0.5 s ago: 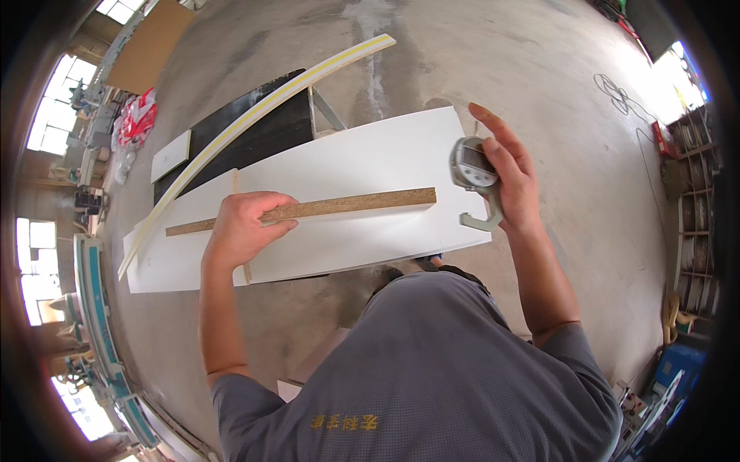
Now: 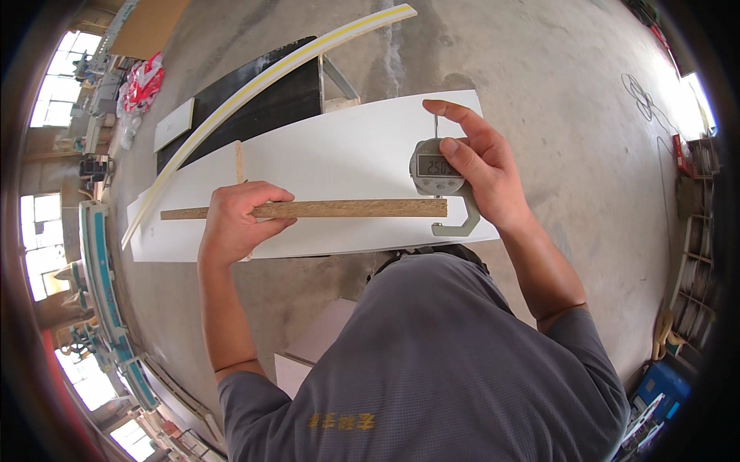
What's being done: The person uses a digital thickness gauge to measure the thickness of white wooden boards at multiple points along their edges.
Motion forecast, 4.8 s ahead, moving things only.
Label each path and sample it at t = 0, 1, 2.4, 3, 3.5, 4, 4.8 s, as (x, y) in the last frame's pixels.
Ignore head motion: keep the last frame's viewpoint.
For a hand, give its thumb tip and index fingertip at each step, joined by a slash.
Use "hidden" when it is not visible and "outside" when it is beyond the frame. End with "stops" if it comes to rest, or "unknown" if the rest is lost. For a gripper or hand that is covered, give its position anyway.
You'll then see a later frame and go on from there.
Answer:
grey digital thickness gauge: (439, 177) (441, 175) (426, 183) (423, 189) stops
white laminated particleboard panel: (321, 209) (324, 210) (329, 208) (336, 207) stops
left hand: (289, 219)/(286, 199) (285, 222)/(286, 202) (278, 226)/(281, 200) (274, 227)/(280, 197) stops
right hand: (443, 140)/(428, 108) (442, 129)/(428, 125) (431, 160)/(424, 136) (423, 167)/(418, 163) (424, 165)/(419, 162) (424, 166)/(418, 158) (423, 182)/(424, 172)

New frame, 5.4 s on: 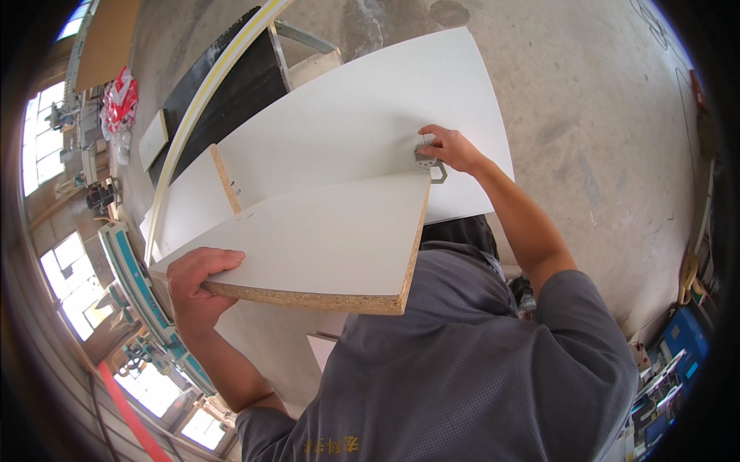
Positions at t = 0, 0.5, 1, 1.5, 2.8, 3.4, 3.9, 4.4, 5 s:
grey digital thickness gauge: (428, 158) (428, 158) (429, 159) (431, 158) (500, 145) (499, 146) (499, 145) (513, 148) (552, 191)
white laminated particleboard panel: (310, 241) (313, 240) (312, 241) (324, 234) (501, 200) (509, 197) (513, 191) (501, 202) (298, 283)
left hand: (247, 286)/(235, 261) (245, 284)/(234, 259) (244, 284)/(235, 259) (250, 273)/(247, 248) (372, 259)/(373, 227) (377, 252)/(374, 226) (381, 249)/(376, 222) (351, 252)/(367, 207) (274, 268)/(270, 251)
right hand: (424, 152)/(422, 136) (424, 149)/(423, 137) (425, 149)/(422, 138) (431, 149)/(426, 129) (500, 134)/(495, 121) (498, 131)/(492, 122) (498, 132)/(492, 123) (513, 131)/(508, 108) (563, 180)/(555, 173)

